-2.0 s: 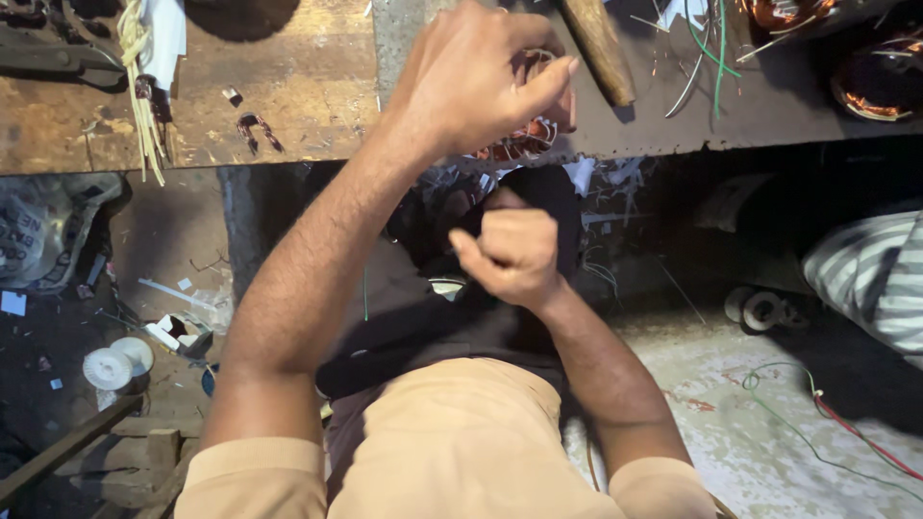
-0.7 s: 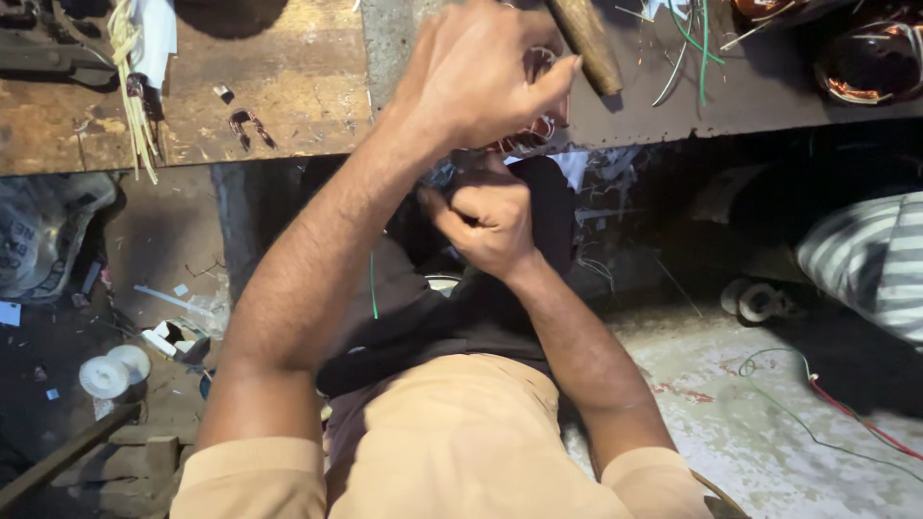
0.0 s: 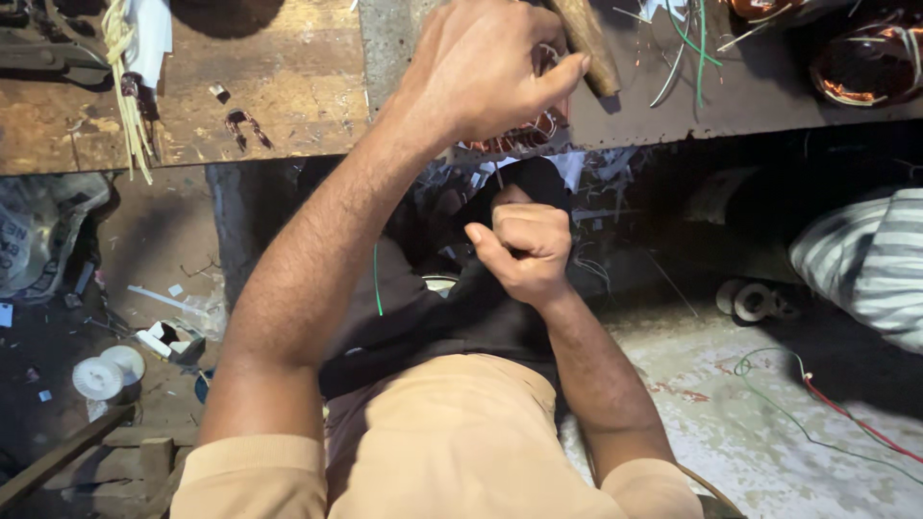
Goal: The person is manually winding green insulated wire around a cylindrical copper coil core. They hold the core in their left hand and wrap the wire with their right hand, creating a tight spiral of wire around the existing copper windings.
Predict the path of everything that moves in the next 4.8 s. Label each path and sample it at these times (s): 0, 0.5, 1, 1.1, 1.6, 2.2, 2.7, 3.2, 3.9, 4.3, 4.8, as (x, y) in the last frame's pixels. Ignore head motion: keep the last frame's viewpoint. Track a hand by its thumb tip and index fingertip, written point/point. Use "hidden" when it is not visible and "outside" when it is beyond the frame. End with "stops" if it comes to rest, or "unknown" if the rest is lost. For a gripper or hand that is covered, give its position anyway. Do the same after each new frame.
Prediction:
left hand: (578, 65)/(539, 59) (581, 65)/(543, 62) (575, 57)/(548, 53) (586, 53)/(546, 43) (587, 67)/(550, 59) (600, 74)/(562, 65) (607, 76)/(552, 67) (610, 115)/(545, 73) (600, 93)/(542, 73) (599, 111)/(540, 81) (590, 109)/(535, 82)
right hand: (470, 227)/(512, 256) (448, 215)/(492, 247) (443, 181)/(483, 210) (441, 186)/(478, 214) (475, 245)/(517, 273) (462, 198)/(505, 228) (448, 185)/(477, 208) (458, 241)/(497, 269) (531, 216)/(542, 249) (454, 229)/(498, 254) (446, 214)/(489, 240)

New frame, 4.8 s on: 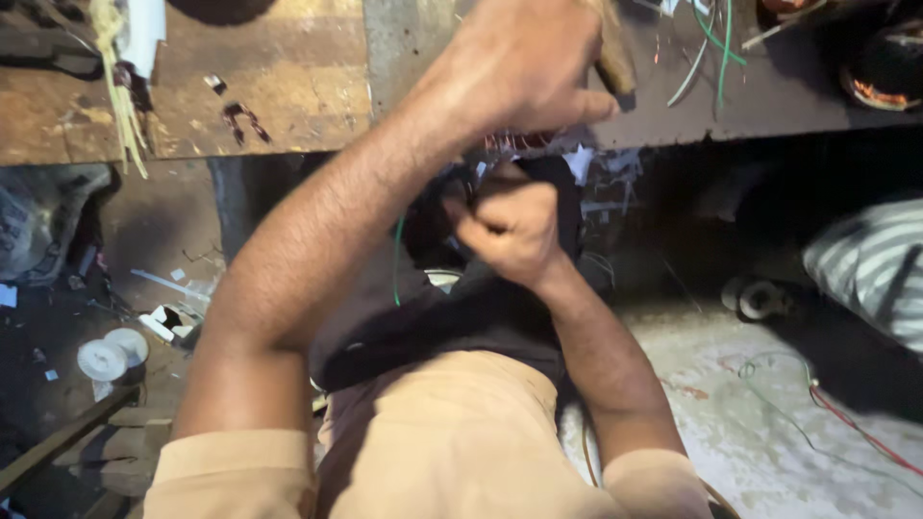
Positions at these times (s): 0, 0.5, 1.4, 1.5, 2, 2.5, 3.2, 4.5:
left hand: (598, 107)/(542, 77) (596, 90)/(584, 64) (603, 107)/(562, 74) (602, 107)/(546, 78) (598, 110)/(545, 76) (599, 110)/(554, 70) (596, 130)/(560, 66) (563, 65)/(550, 45)
right hand: (447, 212)/(491, 239) (467, 172)/(494, 207) (474, 252)/(503, 272) (473, 232)/(511, 257) (492, 229)/(538, 254) (457, 233)/(498, 251) (450, 197)/(485, 220) (489, 239)/(521, 266)

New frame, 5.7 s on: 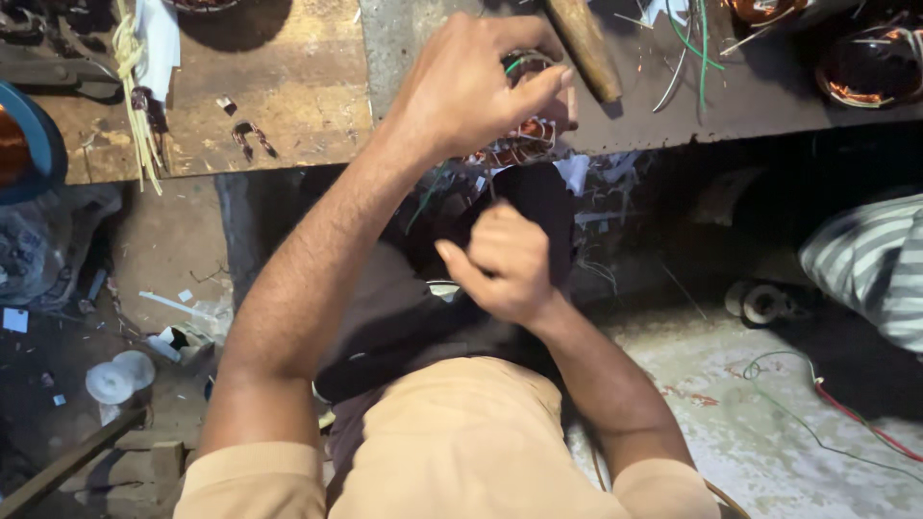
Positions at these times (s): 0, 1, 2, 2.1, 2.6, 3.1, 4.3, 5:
thin metal pick tool: (492, 190) hidden (502, 181) (501, 179) (501, 177) (502, 174) (516, 181) (512, 177)
left hand: (567, 75)/(551, 63) (583, 70)/(561, 59) (578, 84)/(557, 63) (580, 83)/(562, 61) (591, 90)/(579, 65) (590, 82)/(558, 68) (597, 80)/(590, 81) (611, 78)/(573, 64)
right hand: (443, 243)/(485, 270) (553, 156)/(536, 211) (447, 236)/(491, 266) (434, 233)/(481, 262) (465, 214)/(512, 244) (457, 221)/(499, 253) (496, 236)/(536, 265) (451, 200)/(493, 230)

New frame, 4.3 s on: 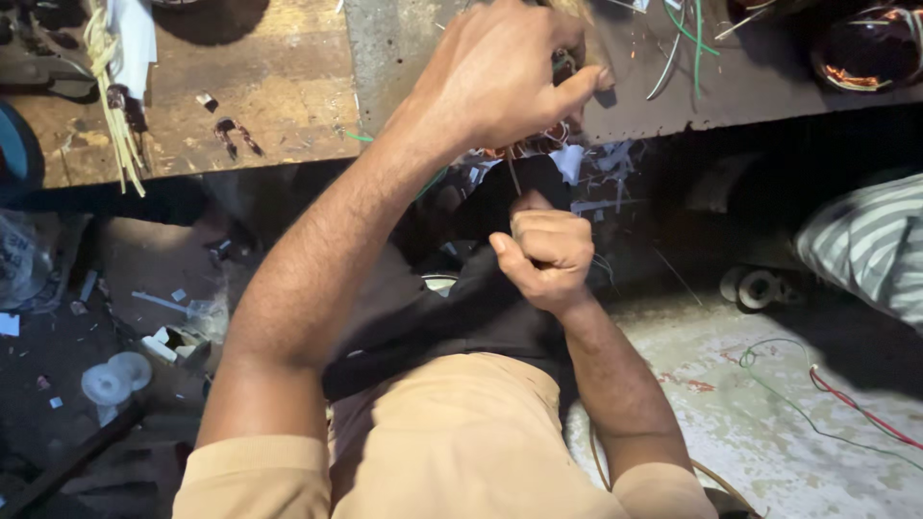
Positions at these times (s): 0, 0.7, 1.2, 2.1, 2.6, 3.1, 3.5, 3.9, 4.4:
copper-wound stator with green leads: (531, 108) (532, 108) (536, 108) (533, 104) (522, 116) stops
thin metal pick tool: (515, 179) (510, 175) (507, 172) hidden hidden (505, 185) (500, 184) (496, 177) hidden
left hand: (596, 75)/(588, 76) (610, 72)/(571, 59) (602, 76)/(570, 56) (612, 84)/(574, 74) (594, 111)/(545, 84) (594, 122)/(566, 78) (590, 117)/(560, 74) (590, 116)/(554, 76) (585, 113)/(576, 81)
right hand: (495, 234)/(536, 264) (449, 198)/(492, 228) (445, 227)/(490, 258) (468, 210)/(517, 234) (431, 208)/(462, 228) (473, 231)/(512, 261) (484, 234)/(510, 265) (455, 226)/(497, 256) (447, 201)/(484, 231)

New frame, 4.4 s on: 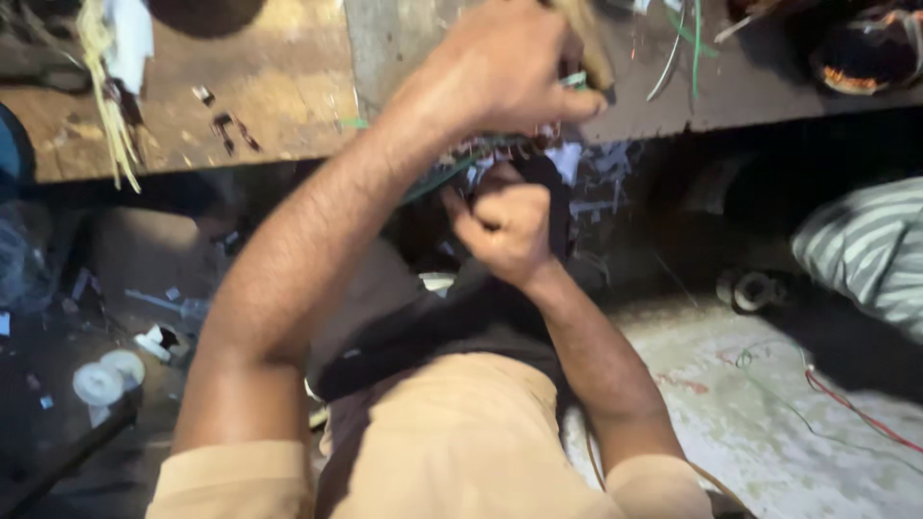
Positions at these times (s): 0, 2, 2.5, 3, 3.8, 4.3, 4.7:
copper-wound stator with green leads: (516, 111) (652, 256) hidden hidden hidden hidden hidden
copper-wound stator with green and white leads: hidden hidden hidden (499, 54) (486, 110) stops
left hand: (585, 108)/(576, 76) outside unknown
right hand: (446, 197)/(484, 227) (697, 239)/(682, 255) (614, 205)/(602, 219) (590, 261)/(586, 270) (448, 271)/(487, 275) (485, 230)/(516, 253) (432, 203)/(478, 226)

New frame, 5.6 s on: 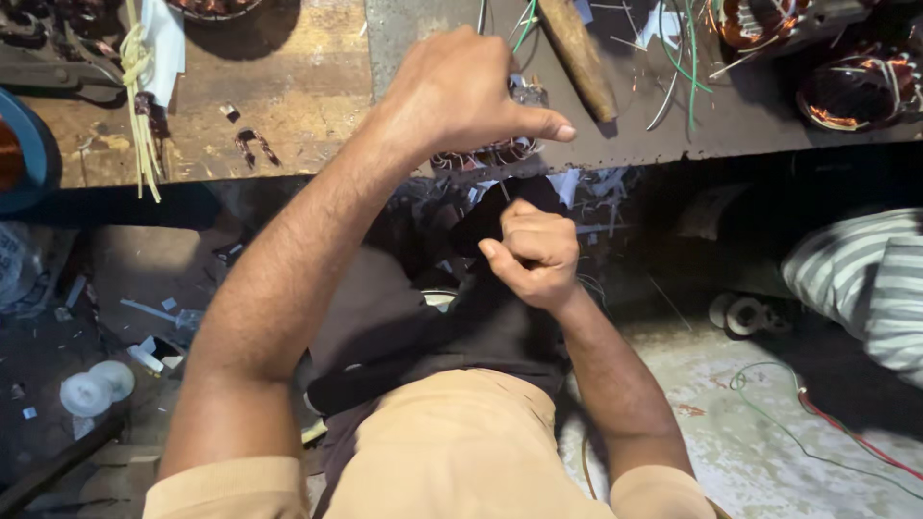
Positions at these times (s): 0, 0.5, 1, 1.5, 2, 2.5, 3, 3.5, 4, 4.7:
copper-wound stator with green and white leads: (487, 123) (485, 127) (491, 123) (514, 126) (513, 126) (519, 125) (528, 128) (530, 123) (536, 127) (530, 131)
left hand: (565, 139)/(481, 112) (566, 141)/(482, 109) (566, 136)/(509, 91) (596, 85)/(564, 38) (570, 114)/(515, 94) (571, 113)/(523, 95) (577, 107)/(557, 56) (584, 99)/(568, 42) (585, 110)/(561, 59) (600, 110)/(572, 44)
right hand: (474, 236)/(511, 259) (452, 232)/(503, 254) (444, 209)/(480, 232) (466, 251)/(498, 276) (484, 244)/(515, 270) (480, 218)/(524, 242) (451, 199)/(481, 226) (499, 241)/(531, 269) (467, 208)/(501, 237) (503, 240)/(532, 268)

